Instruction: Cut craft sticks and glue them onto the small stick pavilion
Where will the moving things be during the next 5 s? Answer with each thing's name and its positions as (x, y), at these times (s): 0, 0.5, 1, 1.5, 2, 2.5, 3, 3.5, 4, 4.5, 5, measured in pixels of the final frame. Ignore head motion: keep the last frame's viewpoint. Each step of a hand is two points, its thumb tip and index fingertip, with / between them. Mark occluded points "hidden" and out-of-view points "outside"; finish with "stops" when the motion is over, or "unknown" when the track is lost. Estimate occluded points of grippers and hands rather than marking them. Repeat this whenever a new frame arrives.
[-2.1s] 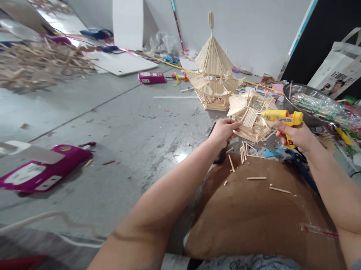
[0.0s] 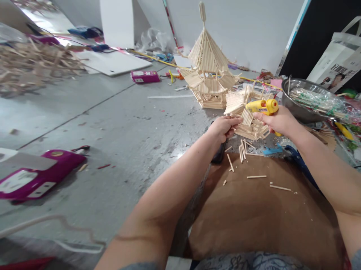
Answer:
yellow hot glue gun: (265, 108) (273, 107) (312, 116) (326, 123) (327, 124) (328, 125) (327, 126) (309, 131) (304, 132) stops
short wooden craft stick: (280, 187) (280, 187) (280, 187) (280, 187) (280, 187) (283, 187) (283, 168) (260, 130) stops
left hand: (244, 120)/(238, 122) (243, 120)/(238, 122) (236, 117)/(231, 127) (272, 180)/(270, 177) (257, 179)/(253, 178) (276, 185)/(271, 182) (269, 167)/(271, 166) (259, 137)/(256, 142) stops
right hand: (252, 116)/(261, 120) (260, 113)/(265, 119) (303, 118)/(300, 124) (320, 124)/(312, 129) (321, 125)/(314, 128) (319, 127)/(314, 131) (318, 129)/(313, 134) (302, 135)/(297, 138) (296, 137)/(295, 141) (294, 135)/(294, 142) (293, 135)/(294, 142)

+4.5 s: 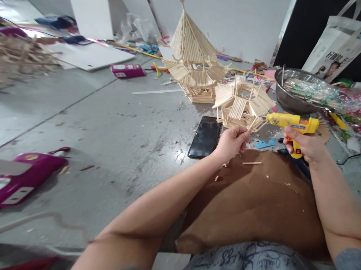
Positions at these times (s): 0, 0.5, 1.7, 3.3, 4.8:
yellow hot glue gun: (293, 124) (293, 124) hidden (273, 117) (273, 109)
short wooden craft stick: (252, 124) (252, 124) (240, 119) (241, 118) (244, 110)
left hand: (252, 133)/(249, 136) (252, 133)/(249, 137) (244, 125)/(241, 128) (245, 124)/(241, 128) (246, 118)/(242, 124)

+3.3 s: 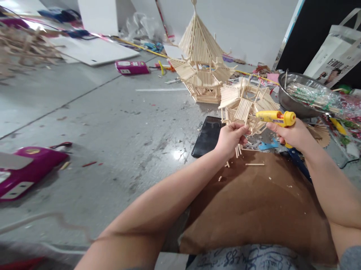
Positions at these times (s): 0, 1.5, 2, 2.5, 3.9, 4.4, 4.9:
yellow hot glue gun: (278, 119) (278, 112) (278, 111) (279, 110) (301, 121) (308, 125) (310, 124)
short wooden craft stick: (246, 119) (249, 111) stops
short wooden craft stick: (255, 164) (255, 164) (255, 164) (255, 164) (255, 164) (256, 167) (257, 128)
left hand: (250, 126)/(245, 129) (251, 120)/(247, 125) (249, 119)/(248, 125) (249, 119)/(247, 124) (254, 154)/(254, 155) (250, 166)/(248, 167) (253, 133)/(250, 134)
right hand: (267, 128)/(275, 133) (268, 120)/(273, 122) (268, 120)/(270, 122) (269, 118)/(272, 120) (292, 122)/(291, 128) (300, 128)/(298, 130) (303, 127)/(298, 132)

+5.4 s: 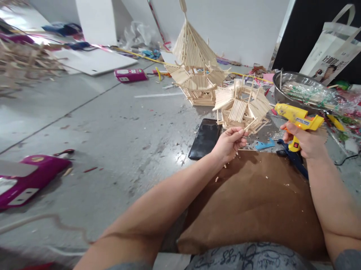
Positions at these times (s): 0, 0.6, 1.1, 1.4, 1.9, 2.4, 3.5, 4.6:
yellow hot glue gun: (298, 120) (279, 108) (276, 103) (274, 103) (278, 103) (270, 98) (259, 88) (278, 93)
short wooden craft stick: (249, 125) (256, 129) (255, 125) (253, 124) (250, 123) (247, 117) (244, 115) (244, 114)
left hand: (243, 131)/(242, 131) (252, 136)/(248, 134) (254, 135)/(251, 134) (252, 131)/(248, 136) (244, 126)/(242, 130) (245, 123)/(245, 129) stops
right hand: (285, 124)/(285, 126) (263, 119)/(268, 112) (258, 115)/(265, 108) (258, 113)/(265, 103) (261, 113)/(270, 102) (255, 107)/(260, 104) (245, 99)/(250, 94) (262, 104)/(267, 101)

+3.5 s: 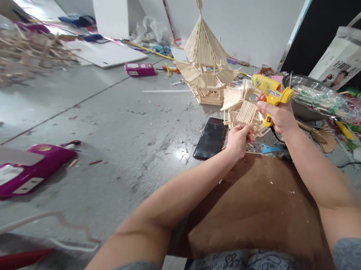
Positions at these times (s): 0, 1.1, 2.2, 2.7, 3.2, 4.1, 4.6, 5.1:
yellow hot glue gun: (271, 92) (292, 97) (308, 121) (306, 128) (305, 129) (288, 129) (276, 126) (276, 126)
short wooden craft stick: (253, 117) (253, 116) (257, 127) (259, 127) (260, 127) (250, 120) stops
left hand: (255, 124)/(251, 130) (254, 124)/(250, 129) (256, 132)/(251, 137) (257, 134)/(254, 139) (257, 134)/(254, 140) (247, 124)/(246, 130) stops
right hand: (256, 102)/(261, 97) (274, 107)/(279, 105) (304, 126)/(297, 128) (301, 132)/(297, 136) (299, 132)/(296, 137) (277, 135)/(281, 142) (266, 132)/(273, 137) (266, 133)/(272, 136)

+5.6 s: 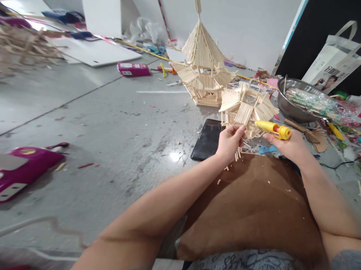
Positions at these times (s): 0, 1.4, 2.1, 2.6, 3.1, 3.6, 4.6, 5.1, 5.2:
yellow hot glue gun: (274, 130) (278, 117) (276, 117) (276, 117) (276, 117) (277, 116) (287, 119) (311, 132) (309, 136)
left hand: (246, 127)/(244, 133) (251, 123)/(246, 131) (251, 122)/(247, 130) (252, 124)/(246, 130) (251, 123)/(246, 130) (251, 123)/(245, 130) (252, 125)/(246, 130) (239, 140)/(237, 141) (237, 141)/(236, 143)
right hand: (265, 137)/(271, 139) (268, 124)/(271, 128) (265, 123)/(272, 129) (265, 124)/(276, 132) (265, 124)/(276, 132) (267, 123)/(273, 129) (277, 126)/(281, 132) (303, 134)/(298, 136) (302, 140)/(298, 140)

